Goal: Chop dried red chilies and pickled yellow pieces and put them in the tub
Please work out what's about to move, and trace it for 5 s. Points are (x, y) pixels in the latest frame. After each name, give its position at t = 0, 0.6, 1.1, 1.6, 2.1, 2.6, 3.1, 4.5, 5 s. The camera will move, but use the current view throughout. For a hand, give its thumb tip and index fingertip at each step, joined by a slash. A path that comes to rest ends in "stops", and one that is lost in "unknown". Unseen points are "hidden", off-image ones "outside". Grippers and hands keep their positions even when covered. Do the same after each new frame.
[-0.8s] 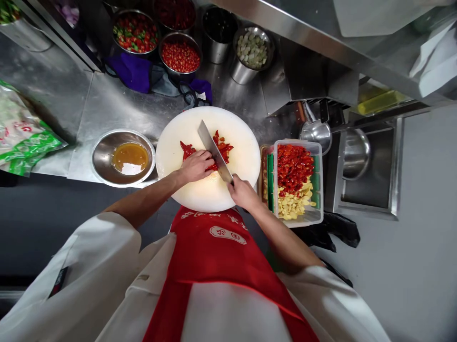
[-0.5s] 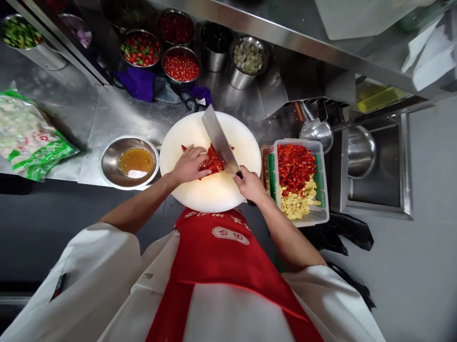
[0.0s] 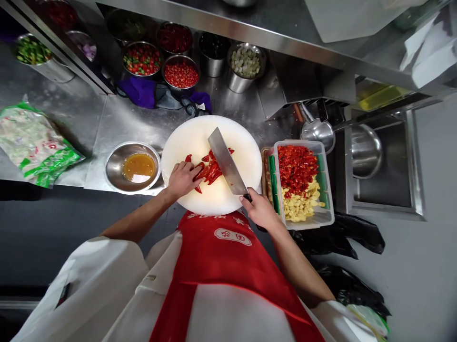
steel cleaver with black handle: (228, 163) (226, 170) (221, 158) (208, 153) (218, 171) (211, 159) (208, 167) (215, 177) (221, 182)
bunch of red chilies: (210, 169) (216, 159) (214, 163) (216, 160) (218, 159) (217, 160) stops
left hand: (201, 178)/(201, 167) (214, 176)/(214, 174) (211, 181)/(209, 175) (210, 180)/(212, 177) (211, 179)/(211, 179) (210, 183)/(210, 179) (208, 181)/(208, 180) (200, 190)/(202, 180) (201, 183)/(202, 180)
right hand: (241, 198)/(243, 199) (241, 196)/(243, 196) (239, 188)/(240, 189) (224, 182)/(225, 180) (240, 199)/(242, 199) (227, 187)/(229, 187) (227, 197)/(228, 196) (229, 210)/(229, 207) (236, 219)/(237, 213)

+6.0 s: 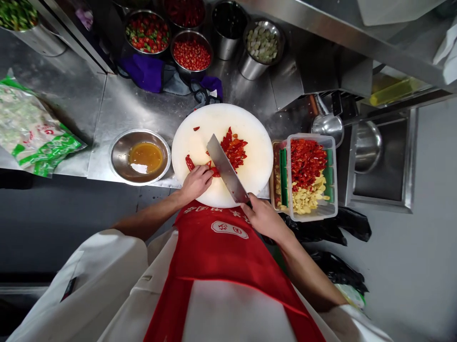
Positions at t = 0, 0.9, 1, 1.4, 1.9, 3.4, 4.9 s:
steel cleaver with black handle: (228, 170) (215, 164) (215, 162) (215, 172) (223, 186) (206, 165) (196, 160)
left hand: (212, 177)/(214, 175) (210, 183)/(212, 181) (209, 186)/(212, 183) (209, 186)/(211, 183) (208, 186)/(209, 184) (203, 188)/(203, 173) (198, 183)/(201, 183)
right hand: (240, 202)/(240, 200) (228, 195)/(228, 193) (229, 193)/(230, 192) (230, 204)/(230, 203) (240, 218)/(239, 216) (218, 197)/(220, 195) (210, 190)/(213, 188)

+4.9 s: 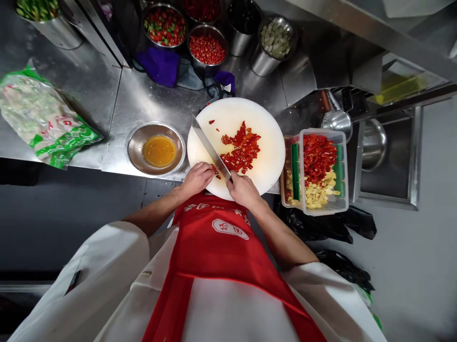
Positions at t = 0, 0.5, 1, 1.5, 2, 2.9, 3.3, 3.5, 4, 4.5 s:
steel cleaver with black handle: (212, 152) (210, 156) (227, 155) (222, 153) (219, 155) (273, 166) (257, 187) (247, 190) (269, 195) (339, 185)
bunch of red chilies: (241, 150) (240, 153) (243, 151) (242, 150) (243, 152) (238, 153) (241, 152) (240, 149) (249, 148) (316, 152)
left hand: (213, 175)/(215, 176) (205, 176)/(207, 174) (216, 175)/(219, 171) (213, 175)/(217, 172) (211, 175)/(213, 174) (221, 140)/(222, 133) (240, 178)/(242, 156) (250, 174)/(246, 154) (274, 168)/(271, 153) (337, 170)/(341, 157)
right hand: (227, 181)/(228, 181) (225, 187)/(225, 186) (243, 188)/(243, 189) (235, 182)/(236, 184) (228, 184)/(229, 184) (266, 188)/(269, 193) (255, 208)/(256, 211) (247, 204)/(247, 205) (271, 208)/(271, 211) (337, 194)/(333, 196)

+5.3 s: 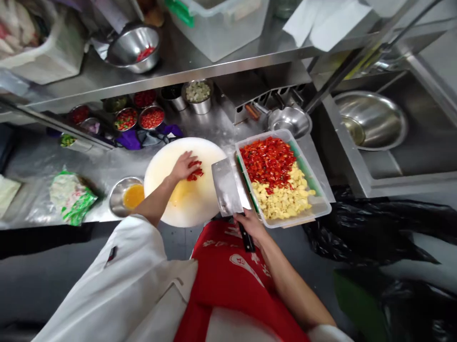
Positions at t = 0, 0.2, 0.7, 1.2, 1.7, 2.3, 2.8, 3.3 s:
steel cleaver with black handle: (228, 193) (219, 189) (213, 196) (314, 183) (225, 201) (255, 189) (270, 187) (210, 203)
left hand: (197, 164)/(195, 158) (204, 178)/(200, 165) (213, 169)/(210, 163) (286, 146)/(287, 143) (184, 175)/(179, 173) (253, 161)/(253, 155) (204, 164)/(204, 168) unknown
right hand: (232, 215)/(236, 218) (221, 208)/(225, 209) (216, 213)/(218, 215) (306, 209)/(309, 215) (236, 224)/(240, 230) (251, 205)/(254, 211) (268, 217)/(273, 218) (212, 218)/(219, 220)

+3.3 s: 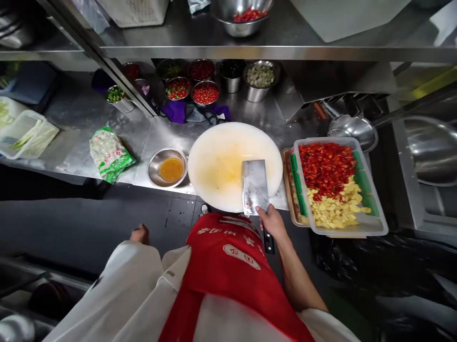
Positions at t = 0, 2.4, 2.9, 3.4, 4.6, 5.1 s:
steel cleaver with black handle: (256, 193) hidden (181, 160) (152, 145) (188, 171) (201, 192)
green and clear plastic food bag: (111, 154) (111, 154) (111, 154) (111, 154) (111, 154) (98, 140)

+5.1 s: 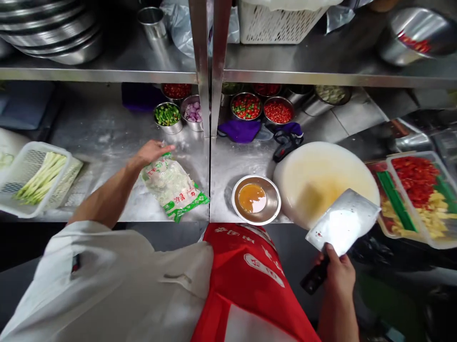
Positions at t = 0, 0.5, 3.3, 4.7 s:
steel cleaver with black handle: (340, 228) (339, 202) hidden hidden
green and clear plastic food bag: (205, 185) (289, 165) outside outside
right hand: (324, 243)/(329, 250) (331, 223)/(335, 225) (386, 239)/(361, 211) outside

